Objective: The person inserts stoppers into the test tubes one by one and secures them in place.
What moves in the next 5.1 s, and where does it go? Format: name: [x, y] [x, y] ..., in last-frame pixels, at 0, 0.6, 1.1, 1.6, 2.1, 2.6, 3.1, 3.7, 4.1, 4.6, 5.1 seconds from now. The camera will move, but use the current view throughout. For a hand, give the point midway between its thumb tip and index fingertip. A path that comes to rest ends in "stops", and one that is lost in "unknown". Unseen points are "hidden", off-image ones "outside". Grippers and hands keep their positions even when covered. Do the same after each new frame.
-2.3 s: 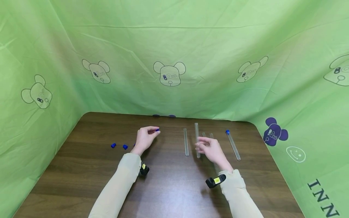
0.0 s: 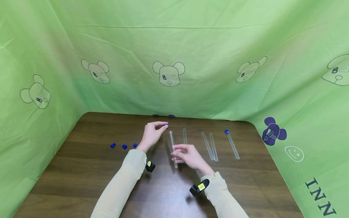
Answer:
left hand: [177, 124] [178, 125] [179, 127] [182, 131] [181, 129] [181, 129] [181, 130] [182, 130] [182, 130] [182, 129] [183, 127]

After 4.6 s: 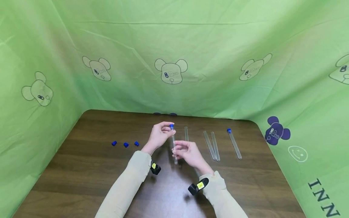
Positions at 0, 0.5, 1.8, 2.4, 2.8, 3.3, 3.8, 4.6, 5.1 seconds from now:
clear test tube: [174, 146] [176, 144] [186, 140] [192, 138] [197, 137] [202, 138] [207, 137] [216, 137] [222, 137]
blue stopper: [172, 126] [172, 124] [184, 120] [191, 119] [196, 119] [201, 120] [207, 119] [218, 118] [223, 120]
left hand: [184, 128] [185, 126] [181, 125] [176, 125] [172, 126] [166, 127] [158, 128] [152, 136] [149, 141]
right hand: [183, 147] [185, 145] [194, 140] [201, 139] [205, 138] [210, 138] [215, 138] [225, 137] [230, 137]

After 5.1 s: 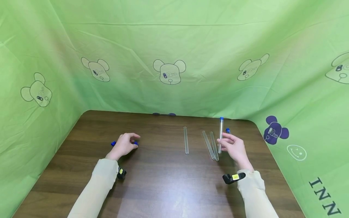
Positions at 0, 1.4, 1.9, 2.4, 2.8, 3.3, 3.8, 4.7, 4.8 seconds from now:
clear test tube: [221, 137] [224, 145] stops
blue stopper: [222, 119] [221, 132] stops
blue stopper: [136, 144] [138, 143] [140, 139] [141, 137] [142, 137] [142, 137] [143, 137] [147, 135] [147, 135]
left hand: [148, 141] [148, 144] [150, 140] [152, 139] [152, 138] [153, 138] [153, 138] [158, 136] [159, 136]
right hand: [229, 136] [233, 145] [234, 145] [234, 145] [234, 145] [234, 143] [231, 140] [224, 143] [224, 143]

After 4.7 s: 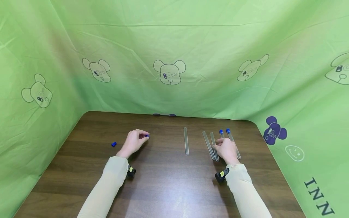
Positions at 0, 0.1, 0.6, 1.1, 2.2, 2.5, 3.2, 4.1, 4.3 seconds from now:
clear test tube: [215, 147] [215, 147] [215, 146] [215, 144] [210, 142] [207, 141] [200, 143] [192, 145] [190, 146]
blue stopper: [147, 136] [147, 136] [149, 135] [150, 134] [155, 132] [157, 132] [161, 132] stops
left hand: [158, 136] [159, 136] [160, 135] [161, 134] [165, 131] [167, 130] [171, 129] stops
right hand: [224, 143] [224, 143] [223, 143] [224, 140] [218, 138] [216, 138] [208, 140] [201, 143] [200, 144]

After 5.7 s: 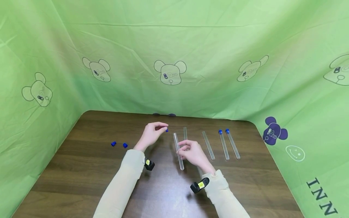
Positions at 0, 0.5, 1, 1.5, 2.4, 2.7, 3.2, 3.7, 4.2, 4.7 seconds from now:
left hand: [177, 127] [179, 128] [181, 129] [183, 130] stops

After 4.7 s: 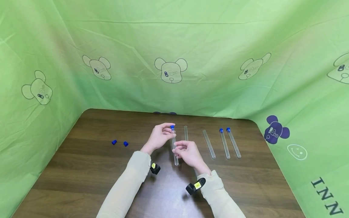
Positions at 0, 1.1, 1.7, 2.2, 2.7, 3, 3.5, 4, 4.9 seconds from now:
clear test tube: [174, 147] [177, 145] [180, 143] [185, 141] [191, 139] [195, 138] [201, 137] [206, 137] [216, 139]
blue stopper: [172, 127] [175, 125] [178, 123] [184, 122] [191, 120] [196, 119] [202, 119] [207, 119] [217, 121]
left hand: [185, 130] [186, 127] [184, 126] [179, 128] [175, 129] [173, 130] [168, 132] [162, 133] [149, 136]
right hand: [183, 148] [185, 146] [189, 143] [194, 141] [200, 139] [204, 138] [210, 137] [215, 137] [224, 139]

